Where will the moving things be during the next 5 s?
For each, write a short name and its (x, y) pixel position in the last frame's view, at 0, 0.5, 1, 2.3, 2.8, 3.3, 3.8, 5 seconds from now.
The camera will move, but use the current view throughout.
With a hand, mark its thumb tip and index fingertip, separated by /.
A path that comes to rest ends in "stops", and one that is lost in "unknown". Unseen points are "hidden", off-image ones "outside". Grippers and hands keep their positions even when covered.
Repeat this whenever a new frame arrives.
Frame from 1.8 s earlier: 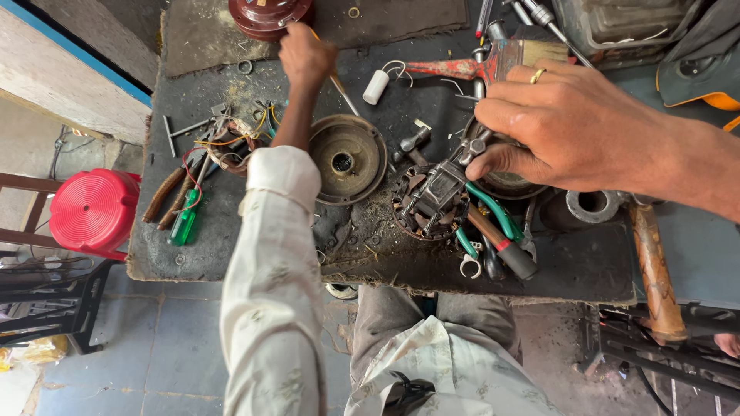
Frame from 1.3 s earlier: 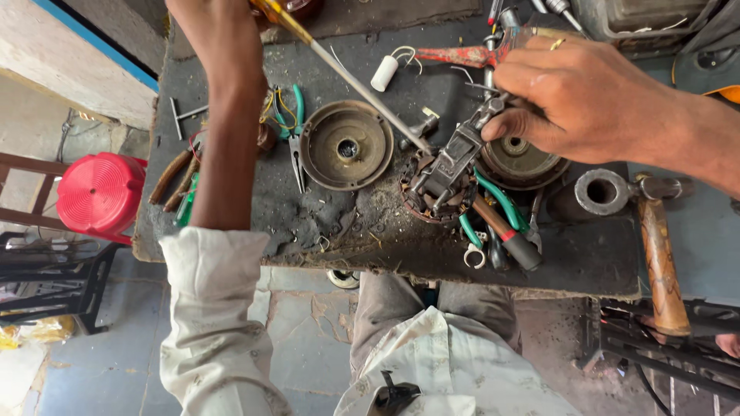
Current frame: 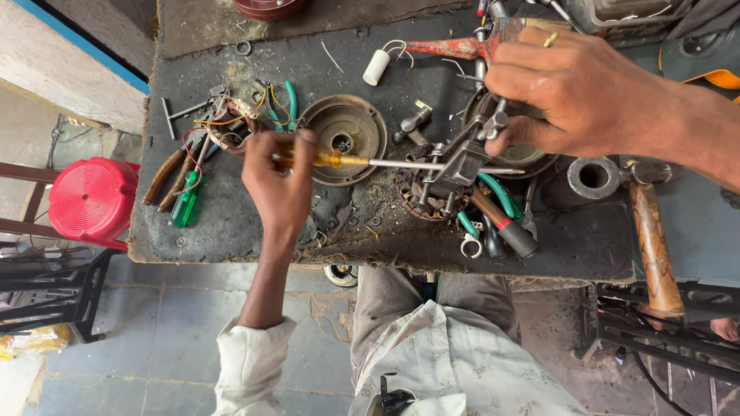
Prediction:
yellow-handled screwdriver: (372, 162) (390, 179) (359, 168) (382, 149) (324, 129) (270, 153) (250, 162) (328, 152)
metal bearing puller: (466, 159) (468, 163) (467, 153) (495, 159) (471, 172) (450, 173) (452, 180) (457, 183)
round fan motor stator: (435, 188) (435, 188) (438, 193) (446, 203) (430, 193) (430, 193) (430, 193) (427, 205)
left hand: (309, 135)/(300, 141) (415, 208)/(381, 158) (477, 188)/(452, 135) (466, 189)/(465, 143) (387, 169)/(419, 153) (342, 166)/(383, 142) (323, 176)/(367, 149) (427, 183)/(406, 171)
right hand: (494, 156)/(505, 91) (491, 165)/(504, 97) (480, 160)/(506, 97) (530, 157)/(560, 119) (505, 168)/(529, 120) (488, 164)/(505, 115) (484, 172)/(496, 122) (487, 180)/(495, 122)

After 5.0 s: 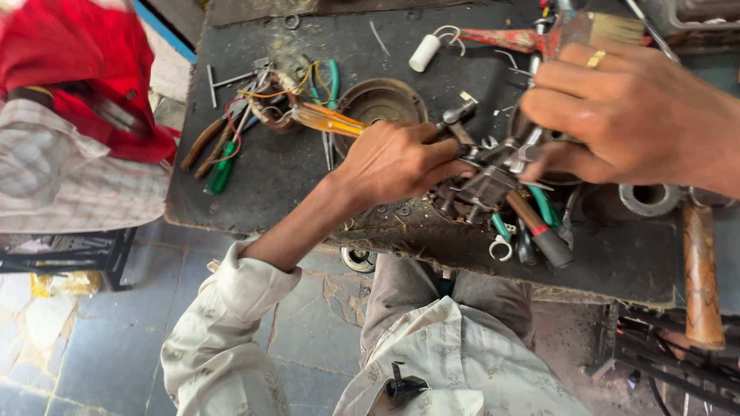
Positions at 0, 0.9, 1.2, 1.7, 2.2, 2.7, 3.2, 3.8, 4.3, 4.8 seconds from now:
yellow-handled screwdriver: (364, 131) (381, 162) (380, 163) (389, 165) (381, 171) (385, 194) (401, 202) (385, 186) (379, 167) (377, 150)
metal bearing puller: (497, 177) (511, 190) (506, 178) (524, 194) (512, 197) (520, 191) (530, 162) (520, 155) (502, 168) (480, 185)
round fan motor stator: (460, 196) (472, 194) (472, 190) (477, 199) hidden hidden hidden hidden hidden hidden
left hand: (464, 174)/(442, 158) (489, 205)/(482, 144) (483, 203)/(481, 141) (497, 217)/(494, 152) (485, 215)/(490, 149) (495, 210)/(484, 143) (512, 200)/(489, 132) (495, 197)/(482, 136) (479, 199)/(484, 147) (451, 210)/(478, 162)
right hand: (531, 177)/(549, 115) (543, 161)/(553, 111) (542, 140)/(541, 109) (558, 182)/(578, 138) (547, 183)/(570, 147) (541, 179)/(580, 144) (536, 168)/(598, 151) (615, 143)/(615, 123) (551, 167)/(511, 134) (554, 199)/(464, 188)

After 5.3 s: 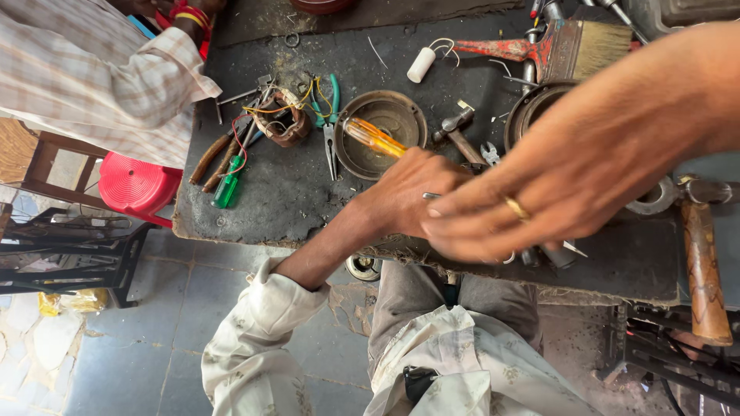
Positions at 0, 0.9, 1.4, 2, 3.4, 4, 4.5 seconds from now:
yellow-handled screwdriver: (404, 153) (425, 152) (424, 152) (425, 165) (411, 149) (393, 126) (410, 116)
metal bearing puller: (437, 196) (436, 207) (436, 213) (479, 184) (492, 187) (451, 148) (448, 131)
left hand: (457, 225)/(451, 207) (459, 240)/(465, 202) (455, 235)/(457, 208) (457, 247)/(467, 217) (481, 224)/(494, 162) (460, 186)/(451, 160) (487, 162)/(460, 152)
right hand: (527, 215)/(458, 211) (516, 219)/(473, 214) (512, 218)/(480, 206) (507, 214)/(488, 192) (516, 189)/(568, 142) (492, 123)/(496, 94) (489, 99)/(485, 72)

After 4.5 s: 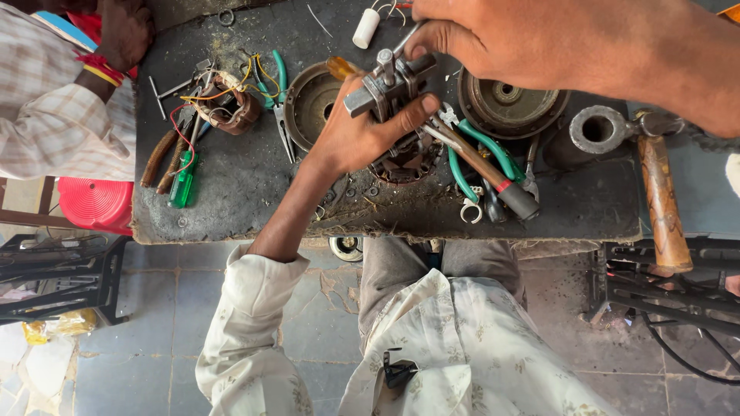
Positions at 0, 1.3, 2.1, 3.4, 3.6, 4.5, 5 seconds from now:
yellow-handled screwdriver: (353, 74) (381, 76) (403, 82) (387, 84) (408, 100) (454, 93) (460, 97)
metal bearing puller: (391, 83) (418, 141) (451, 160) hidden hidden hidden hidden
left hand: (436, 112)/(411, 109) (443, 167)/(437, 142) (453, 181)/(446, 163) (443, 185)/(442, 170) (448, 182)/(446, 170) (421, 211)/(458, 177) (419, 219)/(452, 181)
right hand: (423, 40)/(416, 12) (522, 120)/(430, 106) (397, 360)/(380, 289) (408, 183)/(350, 200) (417, 188)/(365, 214) (466, 182)/(418, 192) (472, 202)/(417, 199)

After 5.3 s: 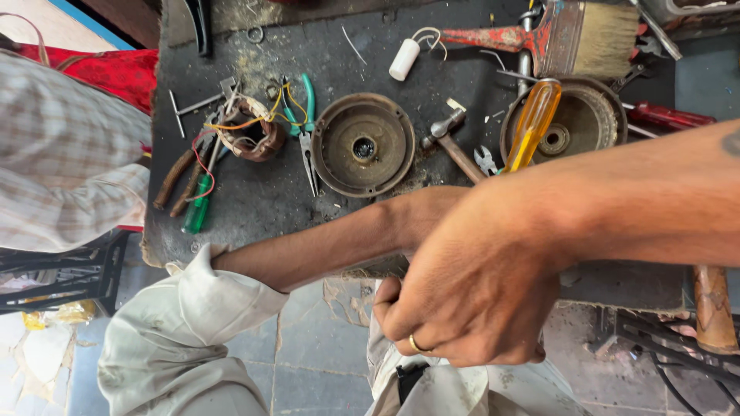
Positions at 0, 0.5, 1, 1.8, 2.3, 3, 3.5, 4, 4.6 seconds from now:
yellow-handled screwdriver: (515, 166) (507, 168) (532, 165) (515, 181) (532, 201) (490, 170) (507, 128) (534, 139) (505, 164)
left hand: (451, 289)/(489, 253) (454, 286)/(489, 256) (460, 282)/(491, 256) (473, 283)/(498, 265) (482, 296)/(503, 281) (486, 300)/(500, 292) (389, 268)/(390, 275) (476, 189)/(492, 198) (468, 272)/(522, 245)
right hand: (529, 348)/(466, 281) (501, 324)/(454, 295) (505, 309)/(451, 287) (533, 309)/(480, 308) (522, 359)/(483, 352) (481, 327)/(442, 327) (474, 317)/(413, 328) (525, 341)/(466, 312) (512, 306)/(519, 269)

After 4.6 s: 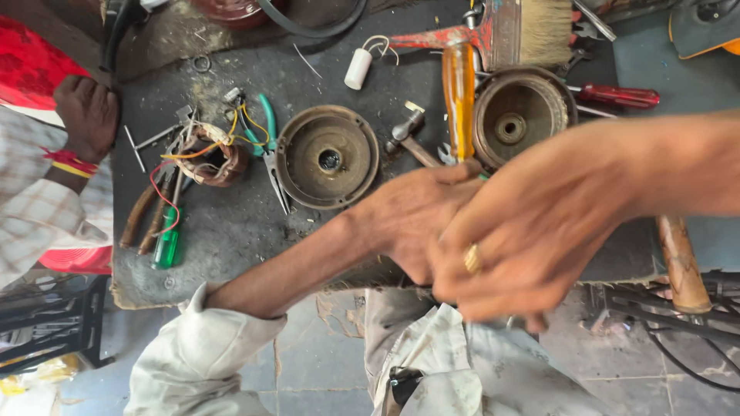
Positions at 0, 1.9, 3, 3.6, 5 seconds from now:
yellow-handled screwdriver: (464, 157) (363, 141) (383, 149) (384, 139) (365, 184)
metal bearing puller: hidden (424, 180) (401, 254) (397, 217) (429, 211)
round fan motor stator: hidden (419, 241) (426, 255) (424, 243) (428, 245)
left hand: (446, 265)/(492, 230) (456, 247)/(438, 161) (459, 266)/(443, 207) (458, 254)/(461, 189) (464, 227)/(449, 173)
right hand: (481, 290)/(479, 254) (518, 127)/(468, 118) (442, 263)/(445, 243) (429, 236)/(457, 216) (455, 301)/(438, 272)

